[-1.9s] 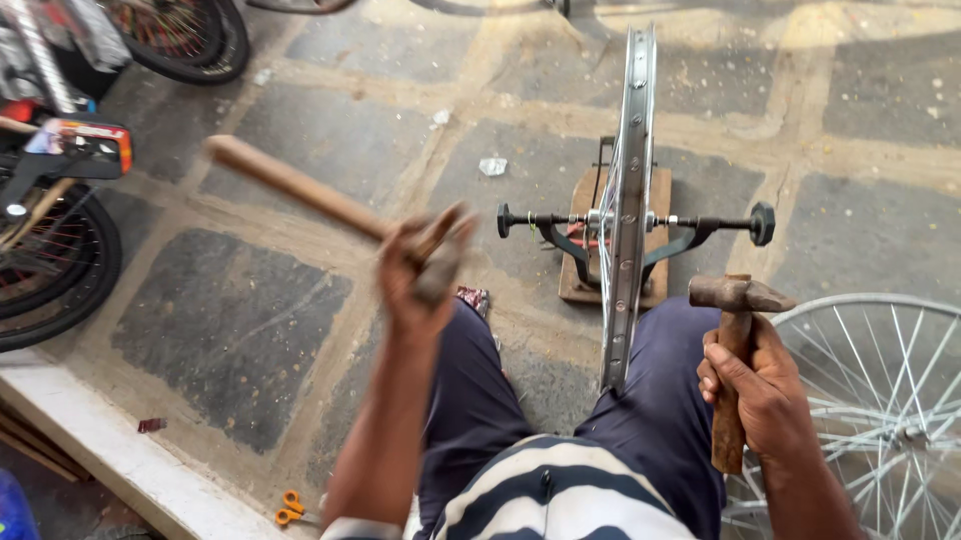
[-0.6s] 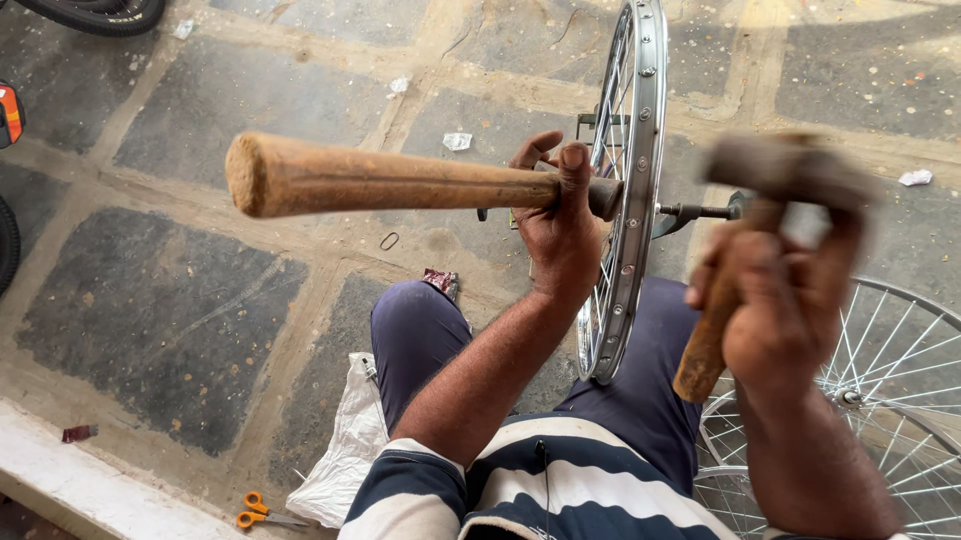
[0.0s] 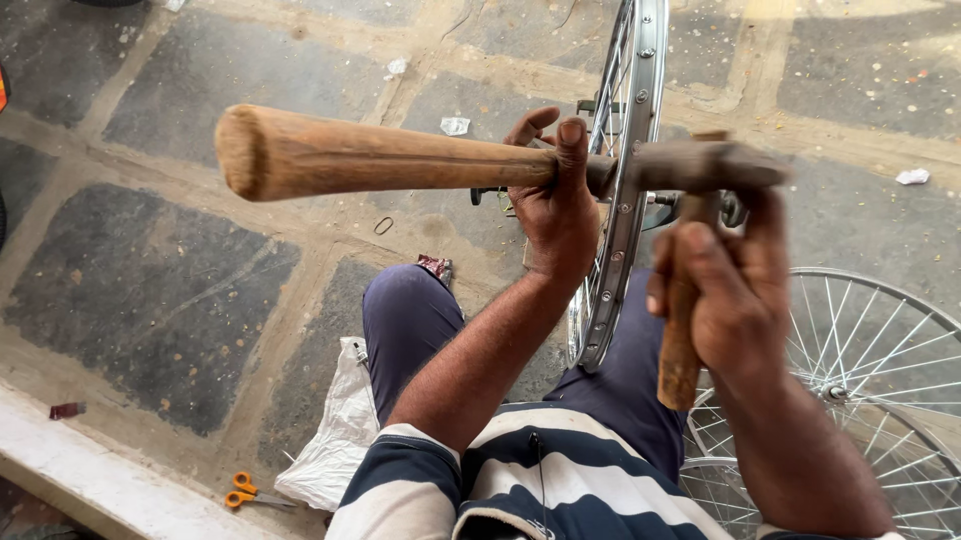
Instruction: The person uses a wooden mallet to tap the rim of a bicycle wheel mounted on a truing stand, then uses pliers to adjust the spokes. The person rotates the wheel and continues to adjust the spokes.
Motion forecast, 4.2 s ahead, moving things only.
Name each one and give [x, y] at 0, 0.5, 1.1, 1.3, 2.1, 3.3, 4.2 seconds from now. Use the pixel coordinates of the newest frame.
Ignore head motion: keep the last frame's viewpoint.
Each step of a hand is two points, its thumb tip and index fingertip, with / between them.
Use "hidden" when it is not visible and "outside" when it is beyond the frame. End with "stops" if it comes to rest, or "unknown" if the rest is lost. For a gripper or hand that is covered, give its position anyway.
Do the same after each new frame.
long-handled wooden hammer: [420, 159] [393, 177] [410, 151] [375, 98] [403, 164] [374, 168] [820, 263]
short cross-peen hammer: [694, 255] [583, 334] [658, 349] [743, 340] [647, 226] [697, 233] [750, 323]
left hand: [570, 138]/[557, 119] [606, 162]/[595, 147] [601, 174]/[594, 157] [548, 139]/[542, 124] [570, 124]/[557, 135] [537, 118]/[530, 138] [646, 350]/[594, 307]
right hand: [697, 223]/[724, 151] [546, 256]/[558, 217] [640, 286]/[648, 258] [734, 314]/[736, 291] [644, 241]/[672, 168] [683, 248]/[726, 169] [735, 313]/[734, 258]

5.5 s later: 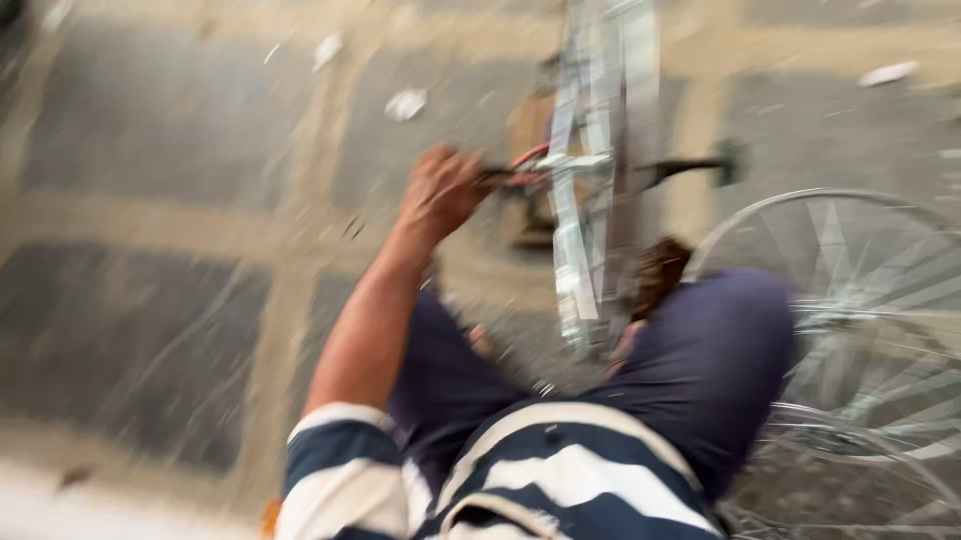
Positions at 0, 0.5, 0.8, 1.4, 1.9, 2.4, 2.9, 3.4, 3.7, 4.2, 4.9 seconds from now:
spoked bicycle wheel: [604, 165] [623, 141] [554, 126] [540, 129] [574, 112] [556, 104] [556, 104] [556, 104] [556, 104] [556, 104] [558, 138]
truing stand with wooden base: [563, 180] [510, 160] [487, 201] [482, 216] [540, 188] [519, 232] stops
brown rag: [661, 273] [661, 273] [661, 273] [661, 273] [661, 273] [628, 286] [617, 319] [622, 352] [611, 321] [618, 292] [639, 291]
left hand: [506, 188]/[485, 177] [541, 214]/[505, 216] [575, 256]/[564, 225] [412, 150]/[392, 132] [535, 280]/[517, 249] [490, 314]/[468, 271] [529, 328]/[608, 341] [503, 296]/[597, 313] [492, 303]/[595, 327] [358, 226]/[445, 199] [572, 251]/[544, 188]
right hand: [857, 436]/[866, 429] [843, 384]/[844, 374] [594, 266]/[610, 240] [608, 240]/[614, 211] [678, 156]/[724, 108] [606, 303]/[615, 300] [636, 313]/[628, 287] [644, 301]/[626, 279] [655, 295]/[625, 278] [625, 300]/[616, 274] [604, 153]/[616, 99]

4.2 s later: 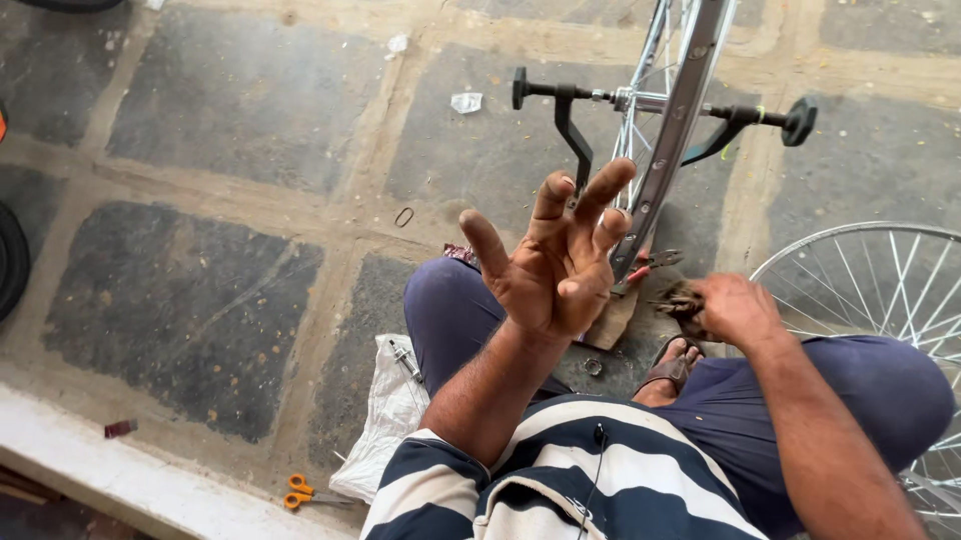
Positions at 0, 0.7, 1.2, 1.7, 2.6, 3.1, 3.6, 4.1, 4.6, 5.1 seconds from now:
spoked bicycle wheel: [668, 112] [661, 141] [665, 103] [682, 124] [730, 131] [678, 216] stops
truing stand with wooden base: [616, 210] [616, 210] [605, 226] [618, 254] [626, 239] [602, 257] stops
left hand: [460, 214]/[564, 195] [660, 260]/[646, 191] [661, 288]/[655, 236] [659, 301]/[655, 246] [735, 308]/[711, 197] [603, 357]/[590, 322] [607, 364]/[591, 329] [561, 265]/[575, 276] [577, 264]/[584, 275] [553, 246]/[567, 247]
right hand: [689, 314]/[680, 286] [686, 159]/[710, 104] [687, 122]/[688, 115] [686, 131]/[688, 125] [718, 168]/[744, 157] unknown

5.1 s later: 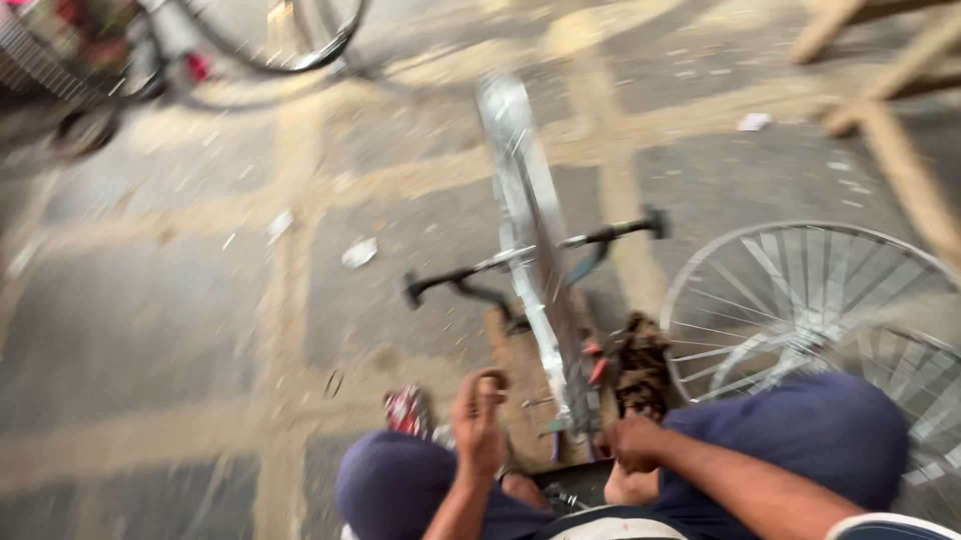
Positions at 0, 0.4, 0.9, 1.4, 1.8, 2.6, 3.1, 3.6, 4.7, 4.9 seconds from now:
spoked bicycle wheel: [538, 258] [558, 256] [638, 350] [638, 350] [638, 350] [638, 350] [634, 347] [630, 349] [676, 310] [678, 309]
round metal spoke wrench: hidden hidden hidden hidden hidden hidden [633, 450] [627, 445] [599, 389] [601, 389]
left hand: [490, 378]/[504, 370] [513, 274]/[522, 221] [524, 434]/[528, 429] [590, 485]/[564, 445] [590, 474]/[572, 444] [579, 461]/[574, 442] [589, 468]/[574, 444] [588, 473]/[570, 445] [577, 370]/[563, 344] [574, 369]/[561, 342]
right hand: [622, 469]/[610, 458] [628, 376]/[634, 383] [615, 419]/[617, 415] [621, 415]/[624, 415] [620, 411]/[622, 414] [621, 403]/[621, 410] [625, 399]/[623, 410] [622, 394]/[619, 410] [594, 386]/[587, 374] [593, 387]/[586, 371]

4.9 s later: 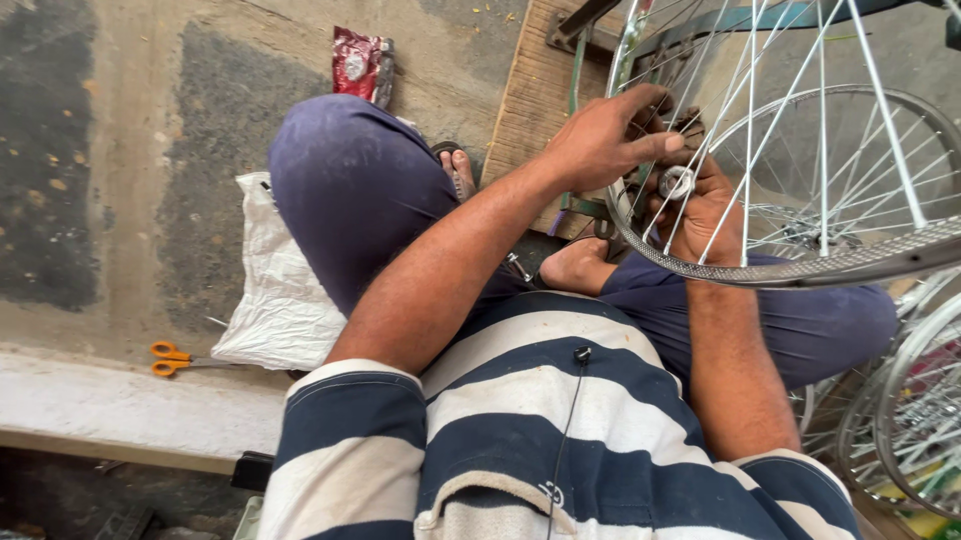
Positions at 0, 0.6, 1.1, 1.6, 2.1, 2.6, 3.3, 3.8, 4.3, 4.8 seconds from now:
spoked bicycle wheel: [788, 112] [781, 120] [780, 118] [777, 112] [771, 123] [772, 128] [768, 130] [772, 117] [773, 106] [778, 101]
round metal spoke wrench: [676, 183] [676, 190] [679, 195] [661, 190] [650, 188] [648, 185] [640, 188] [648, 194] [668, 203] [653, 200]
left hand: [676, 146]/[664, 92] [683, 146]/[665, 98] [679, 139]/[666, 86] [678, 136]/[664, 86] [675, 134]/[663, 80] [674, 132]/[661, 75] [678, 133]/[661, 75] [674, 134]/[658, 90] [655, 139]/[658, 124] [654, 145]/[659, 122]
right hand: [667, 175]/[672, 151] [668, 188]/[669, 166] [669, 186]/[673, 166] [663, 186]/[661, 159] [647, 196]/[649, 174] [646, 184]/[650, 158] [635, 196]/[645, 162] [639, 208]/[639, 169] [687, 210]/[686, 183] [627, 201]/[641, 159]

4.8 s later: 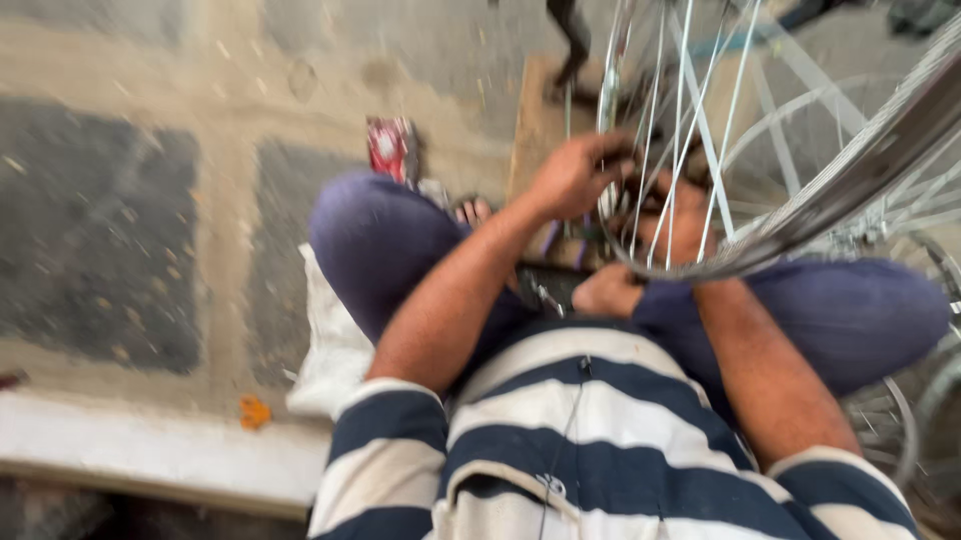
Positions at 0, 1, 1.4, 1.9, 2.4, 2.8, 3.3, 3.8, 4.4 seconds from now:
spoked bicycle wheel: [758, 112] outside [684, 107] [692, 156] [693, 163] [696, 164] stops
round metal spoke wrench: [643, 218] hidden hidden hidden hidden [619, 272] [619, 271] [628, 262] [630, 250]
left hand: [629, 170]/[632, 149] [709, 249]/[697, 204] [599, 264]/[612, 233] [603, 264]/[610, 241] [605, 264]/[610, 242] [624, 272]/[625, 246] [631, 269]/[631, 253] [619, 267]/[625, 245] [628, 274]/[630, 251]
right hand: [619, 222]/[625, 184] [658, 181]/[647, 167] [655, 211]/[656, 194] [633, 216]/[628, 214] [637, 206]/[626, 217] [638, 206]/[624, 223] [636, 206]/[626, 220] [628, 215]/[626, 222] [645, 209]/[642, 204]

